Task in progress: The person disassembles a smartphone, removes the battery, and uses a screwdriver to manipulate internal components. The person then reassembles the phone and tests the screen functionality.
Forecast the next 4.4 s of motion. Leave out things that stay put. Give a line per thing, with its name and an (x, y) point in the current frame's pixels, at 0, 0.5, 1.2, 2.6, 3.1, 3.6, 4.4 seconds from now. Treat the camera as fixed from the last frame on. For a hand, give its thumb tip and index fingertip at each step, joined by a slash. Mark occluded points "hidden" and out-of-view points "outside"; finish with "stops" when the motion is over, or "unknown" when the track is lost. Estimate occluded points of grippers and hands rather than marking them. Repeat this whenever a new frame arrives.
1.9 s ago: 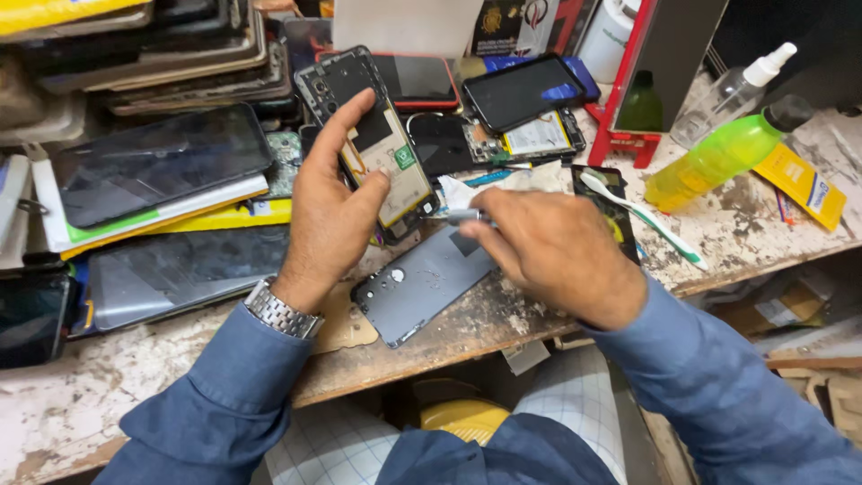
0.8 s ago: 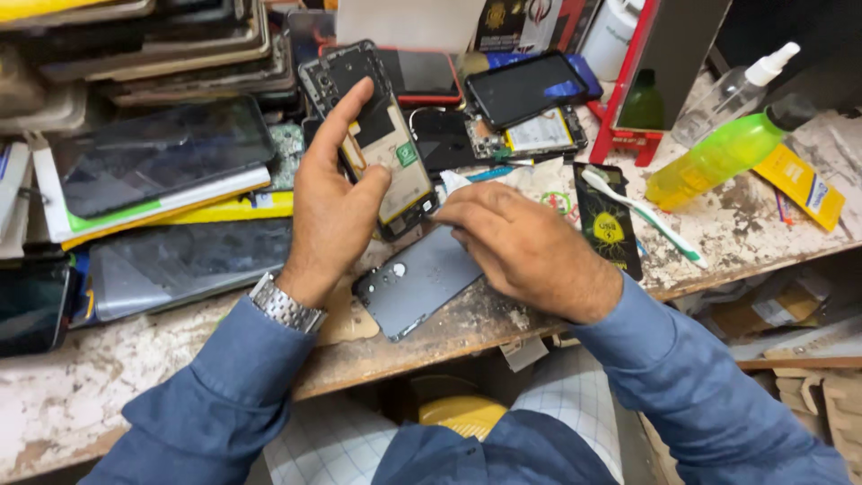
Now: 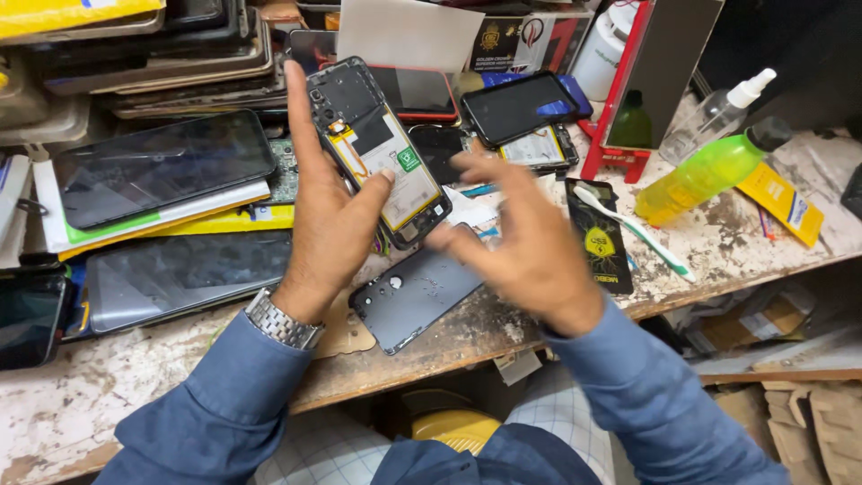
smartphone with exposed battery: (379, 152) (408, 97) (396, 92) (403, 100) (515, 53) (729, 85) (715, 93)
small silver screwdriver: hidden hidden hidden (465, 237) (529, 213) (602, 186) (599, 190)
left hand: (386, 173)/(287, 71) (381, 143)/(291, 52) (375, 169)/(303, 47) (341, 142)/(326, 57) (349, 136)/(328, 58) (354, 115)/(350, 56) (354, 104)/(370, 66)
right hand: (435, 236)/(463, 150) (483, 213)/(427, 154) (511, 169)/(422, 175) (494, 164)/(399, 173) (562, 154)/(457, 132) (571, 151)/(654, 90) (561, 153)/(650, 91)

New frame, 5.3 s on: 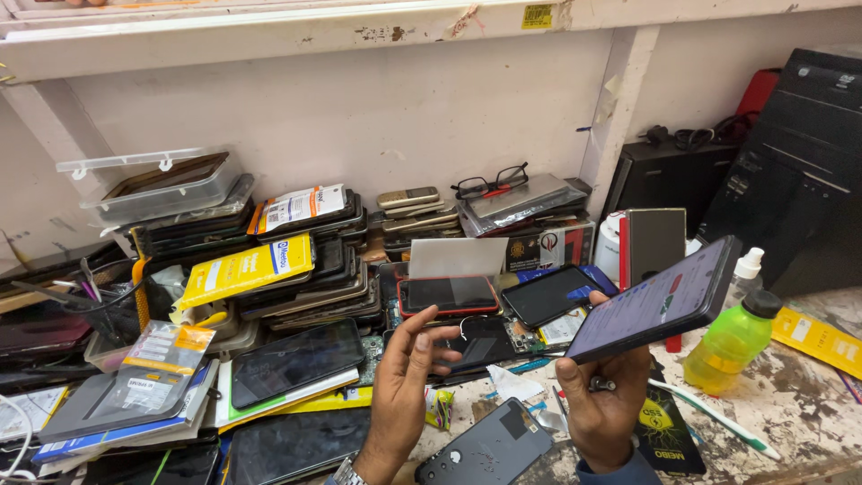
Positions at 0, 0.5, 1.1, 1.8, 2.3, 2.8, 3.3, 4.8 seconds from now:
smartphone with exposed battery: (652, 303) (651, 304) (642, 303) (642, 303) (642, 303) (641, 303) (595, 292) (405, 359)
right hand: (561, 357)/(612, 309) (560, 357)/(610, 308) (554, 357)/(601, 302) (553, 356)/(601, 302) (555, 357)/(603, 306) (555, 359)/(601, 307) (538, 370)/(578, 309) (453, 440)/(451, 368)

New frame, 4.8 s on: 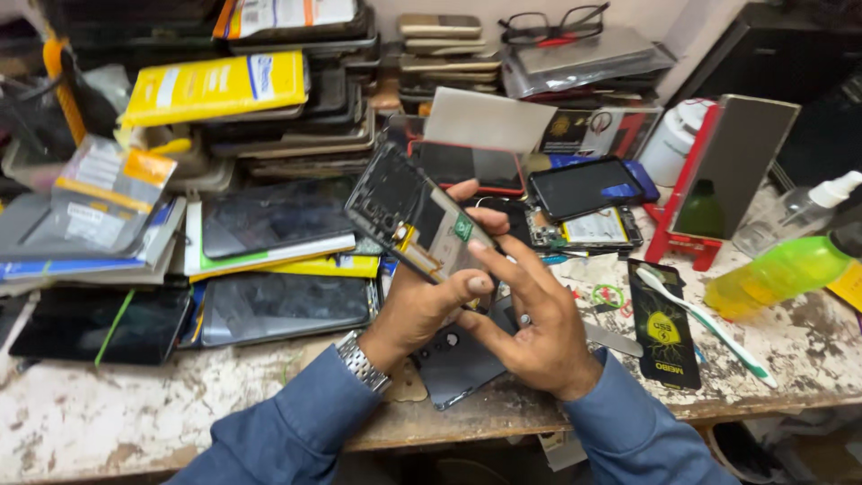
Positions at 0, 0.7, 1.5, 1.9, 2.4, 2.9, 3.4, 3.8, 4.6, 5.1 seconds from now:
smartphone with exposed battery: (420, 222) (410, 222) (415, 219) (415, 223) (415, 224) (414, 224) (414, 225) (414, 225) (412, 228) (426, 206)
left hand: (485, 278)/(466, 184) (395, 208)/(437, 188) (372, 187)/(398, 188) (381, 190)/(398, 188) (380, 188)/(401, 189) (379, 188)/(401, 186) (380, 188)/(402, 186) (379, 188)/(401, 184) (380, 186)/(403, 182) (440, 216)/(402, 176)
right hand: (461, 319)/(477, 242) (441, 337)/(450, 266) (468, 297)/(461, 261) (464, 301)/(455, 266) (465, 304)/(456, 268) (466, 305)/(458, 268) (467, 304)/(459, 266) (467, 305)/(459, 267) (466, 308)/(459, 271) (465, 297)/(464, 258)

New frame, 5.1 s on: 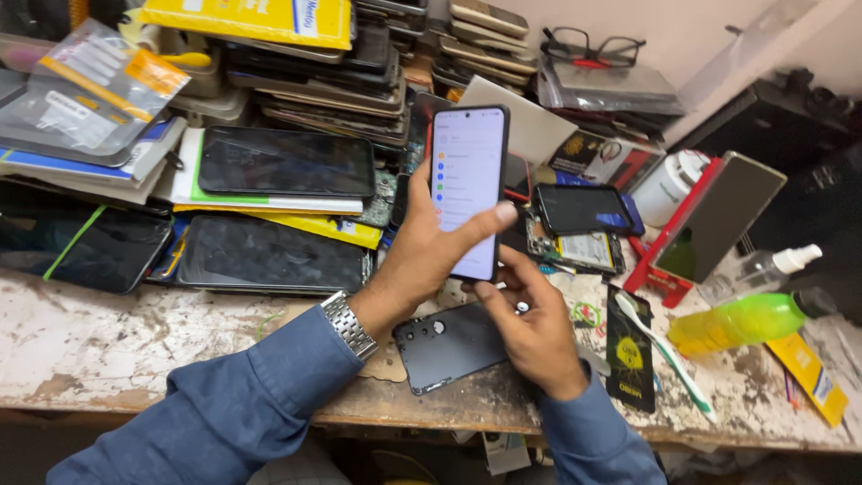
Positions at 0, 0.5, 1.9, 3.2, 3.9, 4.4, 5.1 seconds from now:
smartphone with exposed battery: (467, 193) (444, 222) (463, 232) (463, 230) (498, 254) (499, 270) (499, 270)
small silver screwdriver: (519, 304) (609, 367) (550, 371) (511, 336) (579, 298) stops
left hand: (489, 205)/(450, 157) (430, 182)/(468, 181) (418, 178)/(492, 201) (423, 177)/(495, 200) (506, 246)/(499, 193) (512, 261)/(520, 258) (512, 265)/(520, 264)
right hand: (481, 290)/(485, 252) (639, 334)/(593, 344) (544, 377)/(566, 362) (509, 350)/(536, 334) (562, 306)/(595, 296) stops

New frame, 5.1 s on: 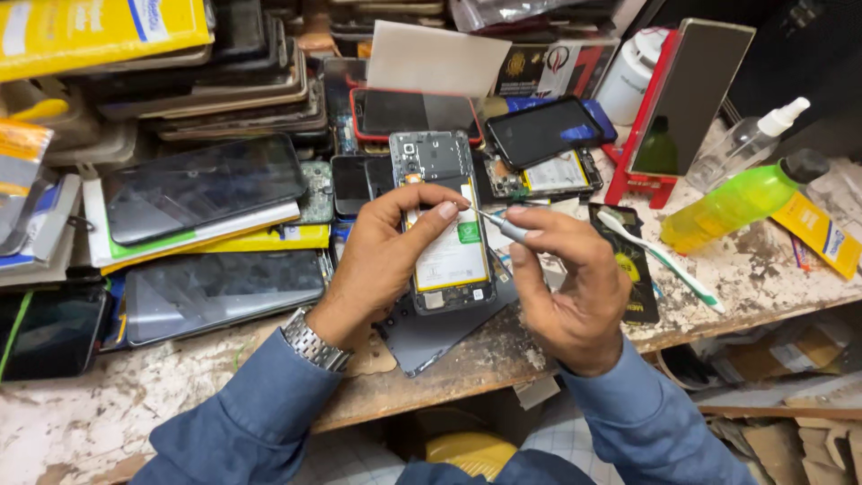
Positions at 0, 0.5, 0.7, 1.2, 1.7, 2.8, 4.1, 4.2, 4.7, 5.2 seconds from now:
smartphone with exposed battery: (440, 221) (440, 221) (440, 221) (440, 221) (440, 221) (408, 181) (403, 176) stops
small silver screwdriver: (516, 232) (511, 236) (514, 236) (516, 236) (514, 234) (499, 274) (479, 264) (471, 264) (477, 257) (480, 252)
left hand: (451, 212)/(462, 207) (451, 214)/(462, 208) (452, 213)/(462, 208) (450, 210)/(458, 208) (447, 206)/(460, 207) (421, 217)/(423, 145) (414, 210)/(415, 137) stops
right hand: (512, 248)/(538, 231) (508, 249)/(533, 232) (511, 251)/(537, 234) (512, 252)/(540, 236) (510, 250)/(536, 234) (503, 286)/(513, 267) (489, 282)/(487, 252) (488, 287)/(479, 259) (491, 273)/(486, 249) (484, 272)/(481, 246)

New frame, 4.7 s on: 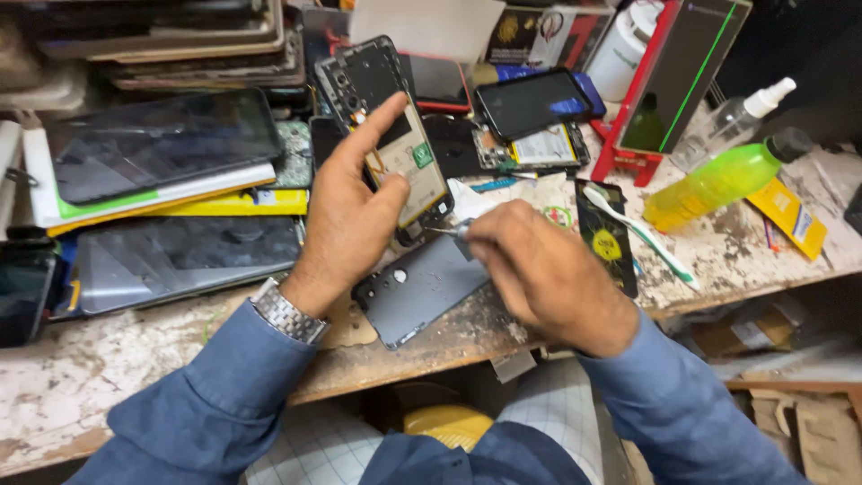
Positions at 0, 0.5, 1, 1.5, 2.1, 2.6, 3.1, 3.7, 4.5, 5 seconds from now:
smartphone with exposed battery: (385, 139) (381, 138) (374, 141) (374, 144) (376, 150) (376, 152) (375, 145) (377, 150) (380, 150) (364, 145)
small silver screwdriver: (462, 230) (466, 224) (460, 229) (458, 230) (473, 280) (474, 283) (492, 256) (472, 256) (452, 258) (415, 249)
left hand: (396, 178)/(399, 97) (395, 175)/(397, 92) (388, 176)/(387, 95) (382, 172)/(381, 91) (382, 167)/(373, 97) (384, 168)/(377, 101) (388, 171)/(382, 99) (390, 174)/(386, 102) (391, 179)/(388, 104) (377, 179)/(374, 102)
right hand: (476, 247)/(472, 221) (469, 246)/(468, 217) (461, 250)/(456, 218) (453, 239)/(459, 214) (466, 283)/(477, 263) (467, 289)/(475, 267) (490, 269)/(511, 252) (476, 270)/(494, 252) (457, 266)/(470, 249) (431, 266)/(422, 243)

